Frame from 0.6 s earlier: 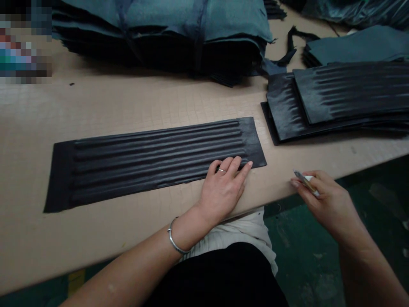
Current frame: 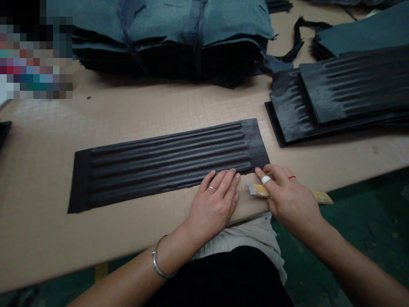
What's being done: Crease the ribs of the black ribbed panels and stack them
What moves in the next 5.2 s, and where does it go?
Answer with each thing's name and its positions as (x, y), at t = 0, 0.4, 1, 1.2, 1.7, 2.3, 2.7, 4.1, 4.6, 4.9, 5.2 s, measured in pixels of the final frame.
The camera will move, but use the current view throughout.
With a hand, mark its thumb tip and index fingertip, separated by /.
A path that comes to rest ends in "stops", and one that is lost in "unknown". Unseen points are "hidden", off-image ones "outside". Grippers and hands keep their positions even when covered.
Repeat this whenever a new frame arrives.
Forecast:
black ribbed panel: (171, 162) (180, 160) (187, 160) (187, 156) (178, 158) (178, 158) (178, 158) (175, 163) (195, 185) (190, 186) (182, 187)
wooden creasing tool with metal tip: (284, 194) (263, 199) (218, 182) (193, 180) (188, 178) (137, 184) (143, 183) (275, 153) (241, 177) (207, 171) (150, 161)
left hand: (238, 194)/(242, 176) (210, 202)/(213, 184) (154, 194)/(153, 187) (156, 190)/(154, 184) (126, 203)/(114, 179) (93, 206)/(100, 181) (91, 207)/(101, 182) (89, 196)/(95, 170) (131, 193)/(122, 170) (110, 192)/(93, 171) (110, 190)/(92, 169)
right hand: (267, 188)/(253, 171) (249, 192)/(235, 176) (205, 182)/(200, 185) (175, 182)/(177, 186) (171, 186)/(171, 184) (111, 199)/(118, 190) (123, 195)/(130, 191) (260, 157)/(264, 150) (243, 177)/(234, 157) unknown

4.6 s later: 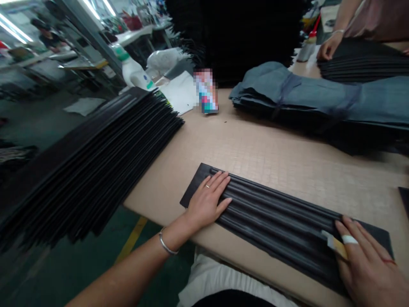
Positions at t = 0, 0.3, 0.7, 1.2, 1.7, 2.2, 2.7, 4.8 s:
black ribbed panel: (272, 219) (270, 218) (257, 214) stops
wooden creasing tool with metal tip: (340, 249) (307, 220) (268, 186) (227, 171) (259, 182) (276, 193) (297, 207) hidden
left hand: (230, 197)/(230, 177) (217, 188)/(214, 168) (218, 186)/(214, 166) (216, 186)/(213, 166) (216, 184)/(216, 168) (215, 183)/(217, 165) (216, 184)/(215, 166) (211, 170)/(213, 159)

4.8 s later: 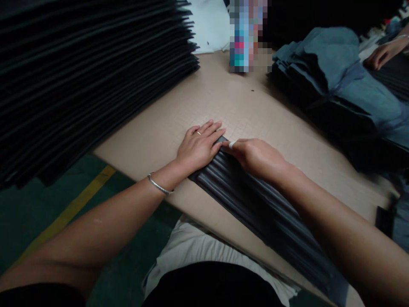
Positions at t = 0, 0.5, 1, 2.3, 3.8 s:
wooden creasing tool with metal tip: hidden (380, 250) hidden (374, 278) (373, 287)
right hand: (231, 151)/(224, 154) (334, 228)/(308, 213) unknown

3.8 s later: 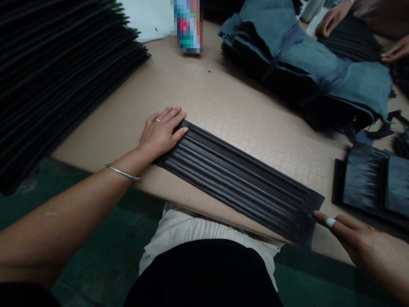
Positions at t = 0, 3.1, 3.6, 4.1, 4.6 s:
wooden creasing tool with metal tip: (329, 225) (312, 206) (230, 172) (317, 220) (280, 189)
left hand: (186, 129)/(188, 115) (191, 135)/(193, 119) stops
right hand: (349, 231)/(317, 212) (317, 209)/(298, 191) (190, 160)/(182, 147) (299, 215)/(267, 194) unknown

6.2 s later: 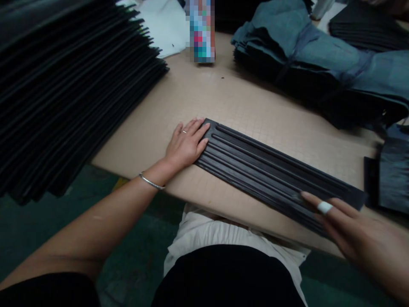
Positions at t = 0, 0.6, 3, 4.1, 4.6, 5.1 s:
black ribbed panel: (265, 172) (265, 172) (265, 172) hidden (242, 160) (225, 159)
wooden creasing tool with metal tip: hidden (253, 188) (344, 160) (346, 223) (347, 209) (307, 157)
left hand: (208, 140)/(210, 125) (207, 141)/(210, 127) (204, 168)/(209, 145) unknown

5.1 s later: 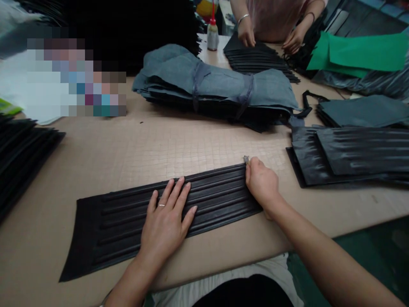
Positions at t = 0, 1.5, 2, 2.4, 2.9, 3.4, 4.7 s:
wooden creasing tool with metal tip: (251, 168) hidden hidden (294, 201) (362, 178) (326, 190) (244, 220)
black ribbed panel: (367, 150) (367, 150) (367, 150) (367, 150) (402, 153) (387, 165) (206, 227)

